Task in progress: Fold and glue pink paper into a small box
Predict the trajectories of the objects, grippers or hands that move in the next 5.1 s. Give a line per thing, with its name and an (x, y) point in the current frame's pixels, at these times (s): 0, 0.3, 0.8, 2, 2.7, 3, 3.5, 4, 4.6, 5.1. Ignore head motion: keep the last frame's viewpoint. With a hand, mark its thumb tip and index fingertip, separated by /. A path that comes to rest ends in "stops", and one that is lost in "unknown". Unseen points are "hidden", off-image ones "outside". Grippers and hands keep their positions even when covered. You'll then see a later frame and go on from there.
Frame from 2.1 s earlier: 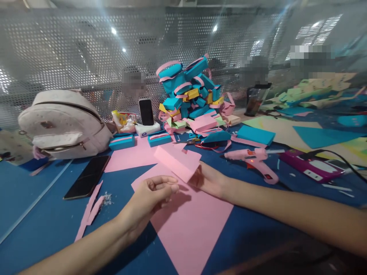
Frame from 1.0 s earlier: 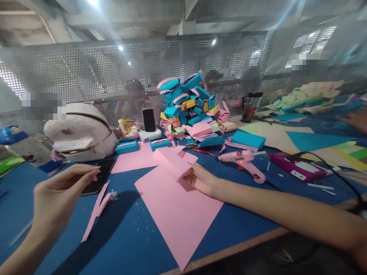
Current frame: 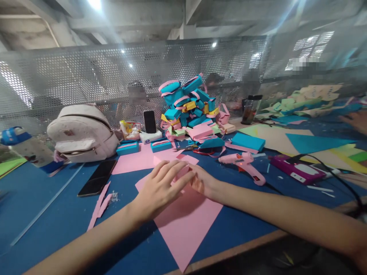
folded pink paper box: (175, 171) (175, 166) (171, 166) (170, 166) (171, 167) (171, 167) (170, 168) (172, 167) (173, 168) (174, 168)
left hand: (183, 188)/(193, 172) (169, 167)/(178, 160) (167, 171)/(173, 156) (173, 173)/(175, 172) (172, 173)/(175, 175) (172, 173)/(175, 176) (176, 173)/(176, 176) (168, 171)/(170, 172) stops
right hand: (181, 164)/(182, 165) (182, 160)/(181, 164) (179, 173)/(177, 169) (179, 172)/(178, 174) (179, 172)/(180, 175) (180, 171)/(180, 175) (179, 171)/(178, 174) (183, 167)/(184, 170) (187, 161)/(188, 164) (188, 159)/(187, 159)

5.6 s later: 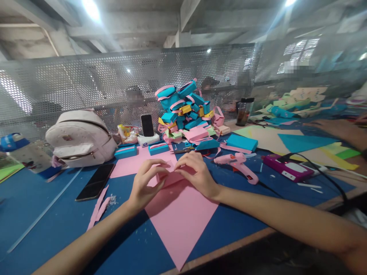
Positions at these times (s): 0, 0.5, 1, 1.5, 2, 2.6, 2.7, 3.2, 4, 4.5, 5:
folded pink paper box: (170, 171) (171, 170) (169, 172) (169, 172) (162, 171) (162, 172) (163, 174) (166, 172) (167, 169) (170, 164) (171, 164)
left hand: (165, 174)/(169, 173) (163, 173)/(166, 174) (165, 173)/(168, 172) (165, 171)/(168, 170) (153, 161)/(157, 161) (155, 161)/(158, 161) (155, 161)/(156, 161) (153, 155)/(151, 160) (149, 150)/(148, 157) (157, 165)/(155, 168) (175, 196)/(175, 198)
right hand: (175, 169)/(175, 171) (179, 163)/(180, 166) (175, 172)/(176, 174) (173, 175)/(175, 176) (172, 179)/(170, 181) (160, 164)/(157, 157) (156, 161)/(157, 159) (152, 158)/(156, 159) (156, 155)/(158, 157) (159, 152)/(162, 153) (160, 153)/(163, 153)

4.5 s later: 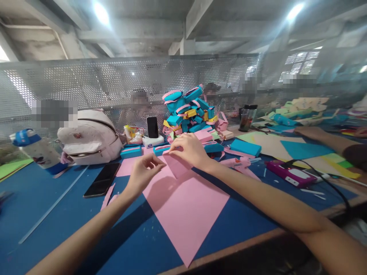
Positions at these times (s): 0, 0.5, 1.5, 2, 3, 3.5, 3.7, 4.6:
left hand: (166, 164)/(164, 166) (182, 196)/(182, 197) (176, 205)/(173, 206) (184, 214)/(180, 212) (160, 203)/(156, 206) (160, 202)/(157, 208) (159, 200)/(157, 207) (178, 208)/(178, 212)

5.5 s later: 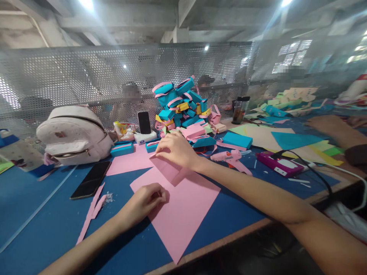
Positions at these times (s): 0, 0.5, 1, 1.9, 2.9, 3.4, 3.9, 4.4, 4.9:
folded pink paper box: (166, 166) (166, 166) (166, 168) (167, 166) (150, 162) (144, 158) (142, 157) (145, 174) (161, 173)
left hand: (165, 198)/(164, 202) (132, 188)/(134, 191) (110, 191)/(101, 198) (176, 211)/(185, 197) (152, 171)/(151, 158) (138, 169)/(143, 155) (131, 164)/(132, 143) (142, 167)/(147, 162) (155, 165)/(157, 158)
right hand: (156, 154)/(157, 155) (156, 154)/(157, 155) (154, 154)/(156, 156) (155, 153)/(156, 153) (149, 163)/(153, 162) (152, 161)/(151, 158) (154, 164)/(152, 164) (164, 174)/(163, 177) (163, 168)/(161, 161)

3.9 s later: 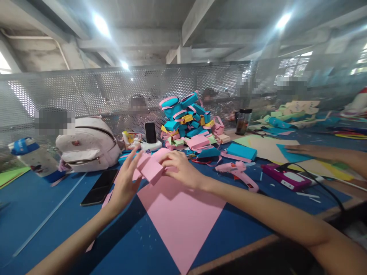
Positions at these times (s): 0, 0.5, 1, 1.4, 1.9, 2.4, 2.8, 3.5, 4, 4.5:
folded pink paper box: (152, 166) (154, 182) (169, 182) (180, 214) (180, 208) (181, 203) (180, 201) (181, 203) (181, 205) (182, 207)
left hand: (141, 172)/(143, 152) (152, 175)/(155, 171) (164, 174)/(165, 166) (163, 197)/(162, 181) (161, 208)/(176, 201) (166, 207)/(181, 204) (167, 206)/(175, 203) (169, 216)/(176, 206) (170, 220)/(178, 206) (165, 208)/(179, 205)
right hand: (162, 172)/(160, 172) (172, 183)/(171, 186) (171, 177)/(169, 170) (179, 204)/(181, 197) (178, 195)/(182, 191) (178, 194)/(182, 191) (178, 188)/(175, 188) (179, 185)/(176, 192) (178, 190)/(171, 190) (189, 194)/(187, 197)

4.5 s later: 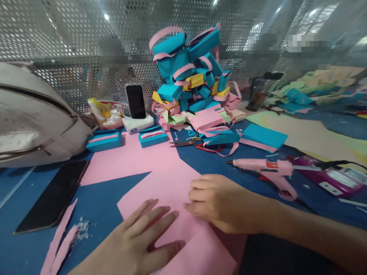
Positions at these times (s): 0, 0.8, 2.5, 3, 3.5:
folded pink paper box: (190, 241) (186, 259) (176, 244) (171, 234) (172, 240)
left hand: (160, 243)/(185, 240) (132, 267)/(162, 238) unknown
right hand: (197, 211)/(195, 214) (192, 222)/(179, 220) (181, 224)/(168, 222) (180, 227)/(167, 223) (177, 225)/(168, 220)

